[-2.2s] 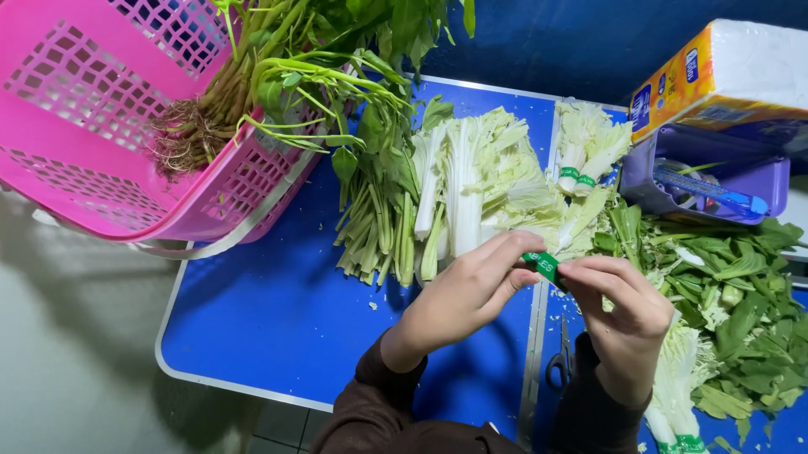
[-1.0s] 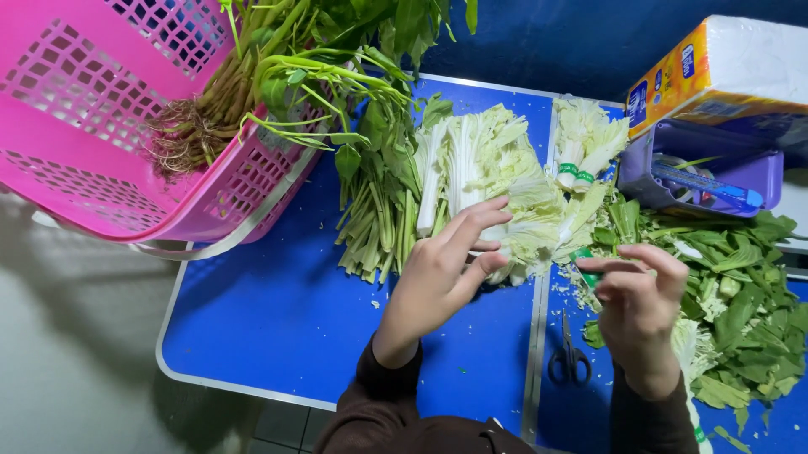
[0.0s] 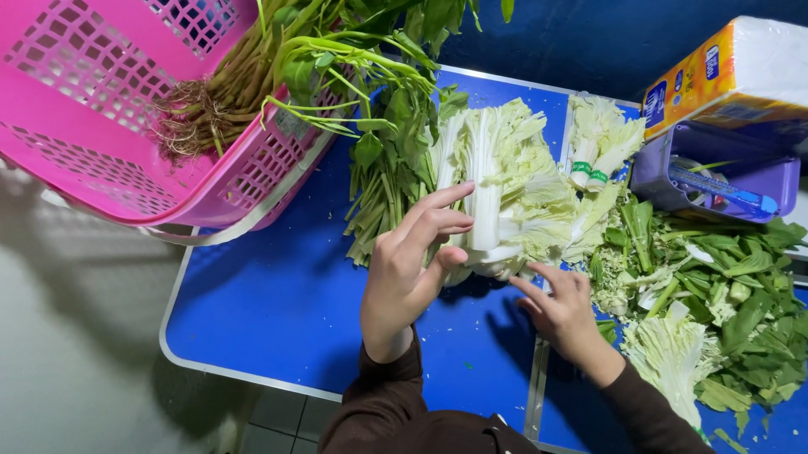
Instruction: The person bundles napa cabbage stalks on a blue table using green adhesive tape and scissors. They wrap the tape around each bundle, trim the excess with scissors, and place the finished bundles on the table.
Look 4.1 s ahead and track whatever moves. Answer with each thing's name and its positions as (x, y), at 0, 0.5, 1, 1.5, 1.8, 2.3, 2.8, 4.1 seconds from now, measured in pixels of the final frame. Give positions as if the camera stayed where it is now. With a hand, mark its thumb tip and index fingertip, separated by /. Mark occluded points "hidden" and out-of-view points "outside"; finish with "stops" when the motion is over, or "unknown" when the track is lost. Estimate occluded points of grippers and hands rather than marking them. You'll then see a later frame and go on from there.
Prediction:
bunch of napa cabbage stalks: (486, 180) (481, 176) (687, 236) (659, 274) (669, 265) (650, 234) (578, 234) (564, 207)
left hand: (469, 255)/(467, 228) (482, 263)/(483, 233) (512, 290)/(514, 252) (571, 293)/(597, 253) (575, 298)/(599, 245) (536, 267)/(577, 229) (546, 267)/(550, 235) (534, 256)/(562, 228)
right hand: (521, 297)/(515, 280) (504, 234)/(477, 220) (718, 239)/outside (584, 294)/(615, 277) (592, 291)/(628, 278) (577, 300)/(587, 282) (538, 303)/(543, 300) (584, 289)/(589, 277)

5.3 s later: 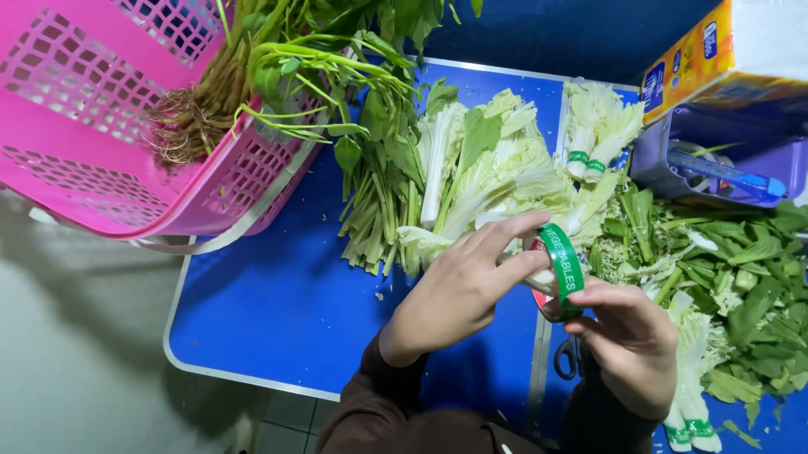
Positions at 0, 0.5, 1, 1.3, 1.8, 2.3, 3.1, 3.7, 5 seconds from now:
green printed tape roll: (555, 271) (595, 275) (589, 271) (582, 270) (590, 271) (605, 267) (614, 281) (575, 277) (674, 302)
bunch of napa cabbage stalks: (473, 256) (467, 265) (464, 266) (461, 267) (457, 273) (462, 275) (466, 278) (468, 283) (539, 266)
left hand: (498, 271)/(543, 258) (488, 278)/(529, 251) (486, 277)/(529, 250) (486, 278)/(527, 246) (515, 257)/(531, 242) (523, 259)/(541, 248) (540, 255)/(548, 246) (510, 259)/(529, 230) (535, 267)/(583, 245)
right hand: (564, 330)/(576, 299) (582, 317)/(589, 264) (585, 304)/(603, 277) (586, 292)/(597, 278) (586, 281)/(598, 275) (604, 268)/(606, 277) (618, 286)/(603, 303) (605, 327)/(623, 324) (718, 305)/(678, 306)

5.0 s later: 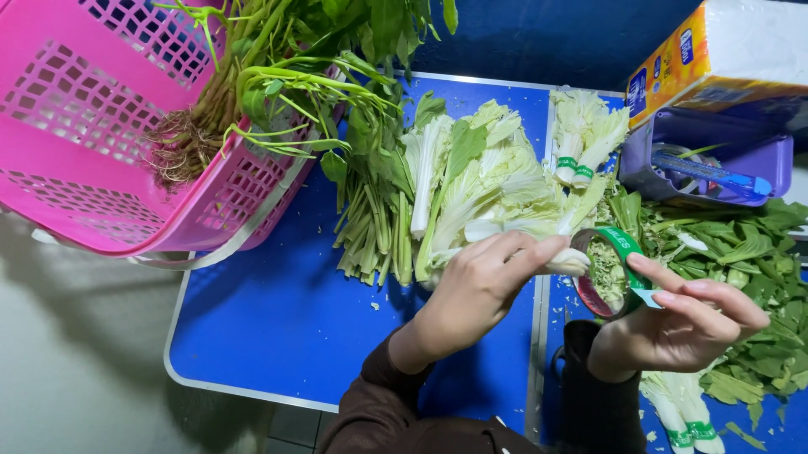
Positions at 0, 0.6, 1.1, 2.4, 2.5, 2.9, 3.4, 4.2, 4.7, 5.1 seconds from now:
green printed tape roll: (609, 271) (558, 301) (555, 315) (534, 273) (537, 280) (541, 262) (589, 253) (591, 259) (597, 264) (568, 275)
bunch of napa cabbage stalks: (524, 261) (486, 265) (495, 268) (496, 243) (493, 244) (486, 226) (519, 247) (528, 277) (532, 237) (517, 235)
left hand: (521, 263)/(563, 239) (550, 245)/(548, 249) (564, 261)/(544, 284) (510, 243)/(518, 211) (507, 242)/(517, 211) (482, 230)/(489, 198) (500, 252)/(514, 219) (532, 255)/(535, 227) (534, 252)/(554, 215) (514, 241)/(536, 205)
right hand: (694, 291)/(657, 295) (591, 290)/(581, 282) (593, 270)/(583, 266) (520, 318)/(546, 263) (527, 341)/(542, 269) (549, 317)/(542, 296) (595, 292)/(583, 271) (592, 301)/(593, 280) (560, 297)/(567, 276) (541, 332)/(551, 295)

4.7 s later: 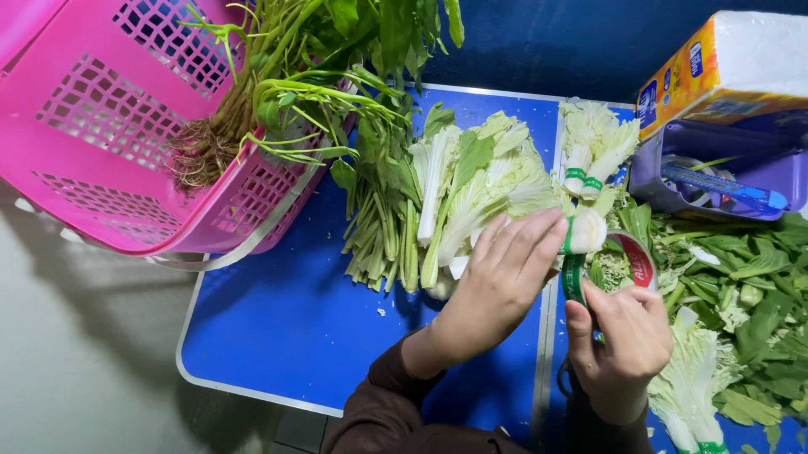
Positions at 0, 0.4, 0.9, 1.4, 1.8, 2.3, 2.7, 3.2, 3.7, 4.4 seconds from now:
green printed tape roll: (609, 274) (578, 284) (621, 272) (619, 266) (621, 265) (614, 264) (619, 262) (617, 262) (579, 262) (603, 249)
bunch of napa cabbage stalks: (543, 246) (527, 244) (528, 253) (532, 271) (541, 269) (530, 259) (548, 260) (556, 255) (526, 245) (536, 267)
left hand: (544, 260)/(565, 225) (524, 249)/(547, 214) (507, 262)/(529, 231) (528, 272)/(546, 245) (555, 319)/(563, 254) (559, 280)/(540, 238) (562, 281)/(566, 231) (572, 274)/(569, 217) (540, 254)/(533, 217) (535, 265)/(551, 238)
right hand: (570, 307)/(578, 285) (551, 340)/(561, 303) (600, 310)/(600, 294) (607, 297)/(607, 282) (608, 293)/(611, 281) (598, 302)/(601, 283) (599, 304)/(602, 285) (587, 302)/(596, 284) (570, 315)/(575, 287) (590, 285)/(590, 274)

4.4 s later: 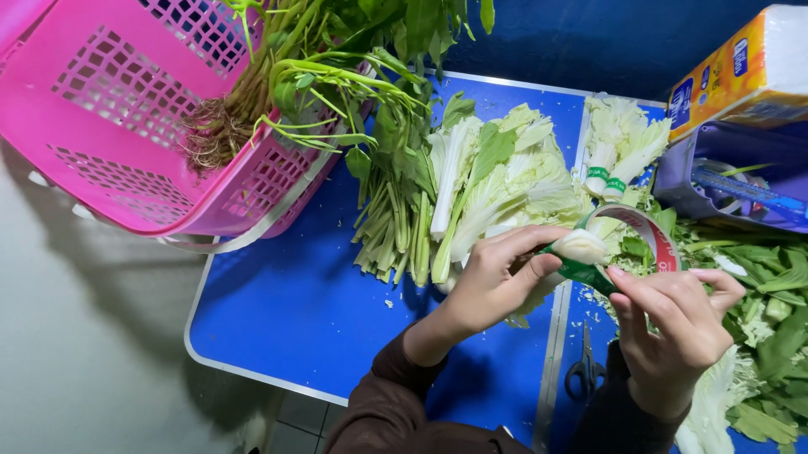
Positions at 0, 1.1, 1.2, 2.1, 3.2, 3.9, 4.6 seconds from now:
green printed tape roll: (627, 250) (640, 239) (636, 241) (577, 217) (584, 237) (602, 252) (583, 201)
black-handled scissors: (586, 368) (586, 368) (586, 368) (601, 363) (576, 346) (576, 332) (577, 326)
bunch of napa cabbage stalks: (555, 265) (547, 246) (547, 249) (501, 253) (495, 262) (509, 243) (550, 257)
left hand: (555, 263)/(573, 236) (551, 264)/(567, 248) (558, 269)/(566, 252) (532, 217)/(549, 198) (547, 229)/(562, 210) (560, 250)/(578, 231) (568, 256)/(578, 248)
right hand: (611, 287)/(612, 275) (609, 291)/(618, 286) (615, 295)/(624, 286) (598, 365)/(621, 354) (569, 378)/(592, 337) (572, 354)/(586, 320) (562, 346)/(593, 326)

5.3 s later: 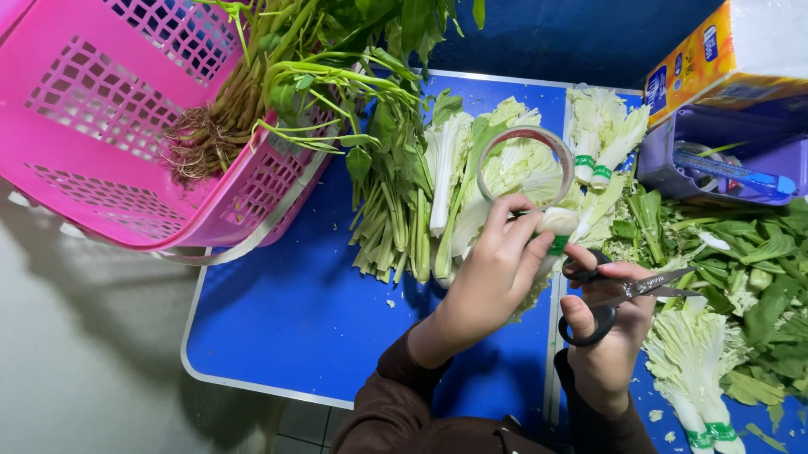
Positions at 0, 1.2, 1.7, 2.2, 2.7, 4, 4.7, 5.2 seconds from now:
green printed tape roll: (525, 170) (493, 175) (505, 179) (521, 201) (550, 238) (556, 255) (556, 265) (550, 266)
black-handled scissors: (610, 294) (586, 187) (558, 337) (550, 341) stops
bunch of napa cabbage stalks: (543, 252) (591, 137) (578, 141) stops
left hand: (545, 235)/(542, 230) (507, 265)/(522, 227) (521, 256)/(519, 247) (521, 257)/(524, 244) (542, 278)/(555, 242) (527, 262)/(540, 239) (532, 270)/(546, 244) (531, 270)/(545, 244)
right hand: (565, 298)/(606, 274) (596, 205)/(598, 178) (567, 360)/(572, 326) (565, 266)/(600, 228) (558, 260)/(563, 266) (564, 296)/(619, 256) (569, 276)/(582, 259) (566, 275)/(575, 258)

